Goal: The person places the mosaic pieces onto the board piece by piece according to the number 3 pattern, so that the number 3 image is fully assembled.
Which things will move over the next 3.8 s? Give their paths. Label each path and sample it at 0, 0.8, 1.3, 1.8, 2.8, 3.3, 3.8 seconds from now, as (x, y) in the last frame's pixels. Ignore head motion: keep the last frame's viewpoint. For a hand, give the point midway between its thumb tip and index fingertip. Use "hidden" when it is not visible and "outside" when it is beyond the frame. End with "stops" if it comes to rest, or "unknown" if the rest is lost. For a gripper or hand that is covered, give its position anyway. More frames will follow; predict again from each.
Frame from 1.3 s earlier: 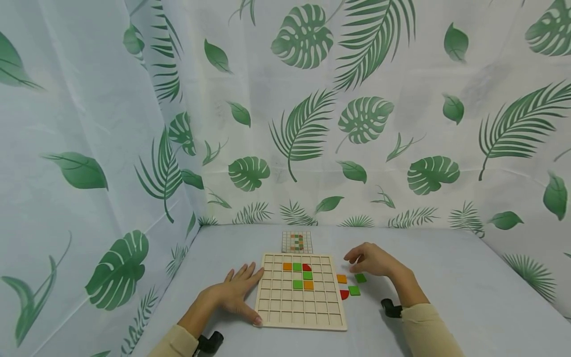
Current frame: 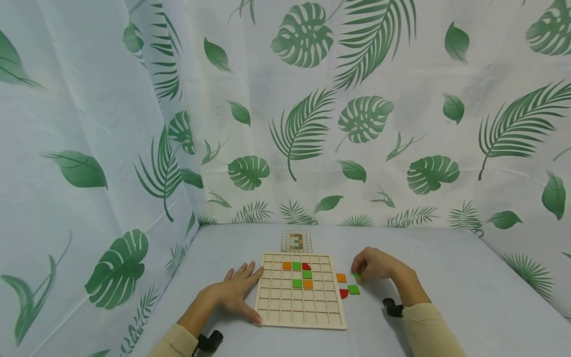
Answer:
green square tile: (359, 277) (357, 277) (354, 273) (343, 262) (327, 263) (322, 267) (315, 276)
right hand: (365, 278) (365, 278) (362, 271) (351, 260) (335, 261) (329, 263) (322, 272)

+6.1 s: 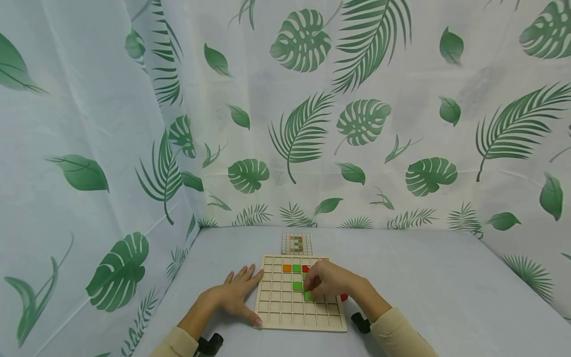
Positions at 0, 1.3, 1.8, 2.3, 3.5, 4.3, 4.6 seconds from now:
right hand: (316, 294) (319, 290) (331, 282) (340, 279) (353, 293) stops

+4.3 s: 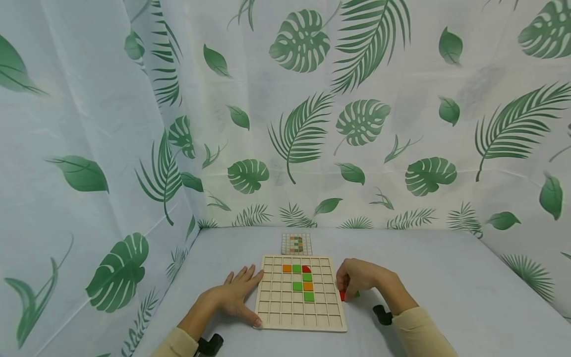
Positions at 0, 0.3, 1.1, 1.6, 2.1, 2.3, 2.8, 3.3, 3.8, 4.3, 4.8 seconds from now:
red quarter-circle tile: (343, 296) (342, 295) (337, 281) (330, 275) (326, 273) (323, 273) (311, 276) (307, 283) (307, 294) (307, 300) (308, 304)
right hand: (353, 295) (352, 295) (343, 279) (339, 274) (335, 272) (332, 271) (318, 274) (316, 279) (317, 292) (317, 297) (317, 300)

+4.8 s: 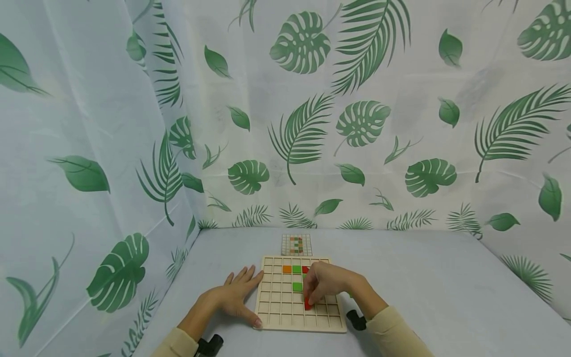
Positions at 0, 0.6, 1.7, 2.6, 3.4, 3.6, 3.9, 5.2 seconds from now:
right hand: (317, 301) (317, 303) (317, 306) (317, 307) (317, 285) (320, 275) (327, 270) (357, 287)

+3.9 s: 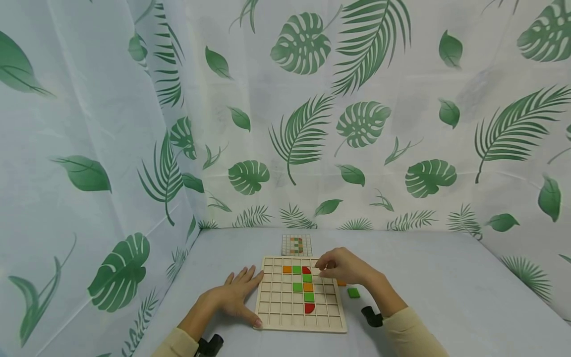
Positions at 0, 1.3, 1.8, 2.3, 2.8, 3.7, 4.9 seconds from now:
green square tile: (353, 293) (353, 293) (352, 292) (351, 293) (351, 293) (349, 292) (326, 274)
right hand: (327, 271) (357, 287) (360, 291) (360, 293) (360, 293) (359, 292) (331, 270)

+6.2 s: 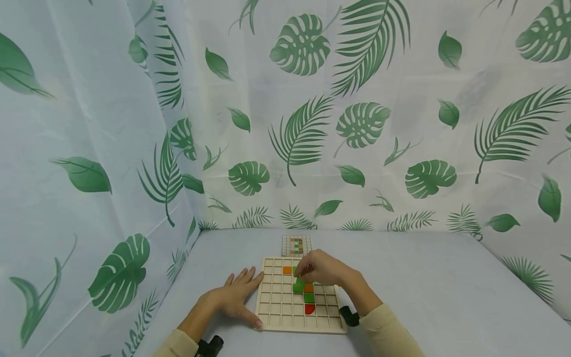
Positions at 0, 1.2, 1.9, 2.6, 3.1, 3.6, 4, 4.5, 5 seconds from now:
green square tile: (300, 283) (298, 302) (299, 307) stops
right hand: (307, 278) (304, 297) (304, 302) (304, 306) (305, 307) (306, 308) (306, 308) (308, 303) (307, 289)

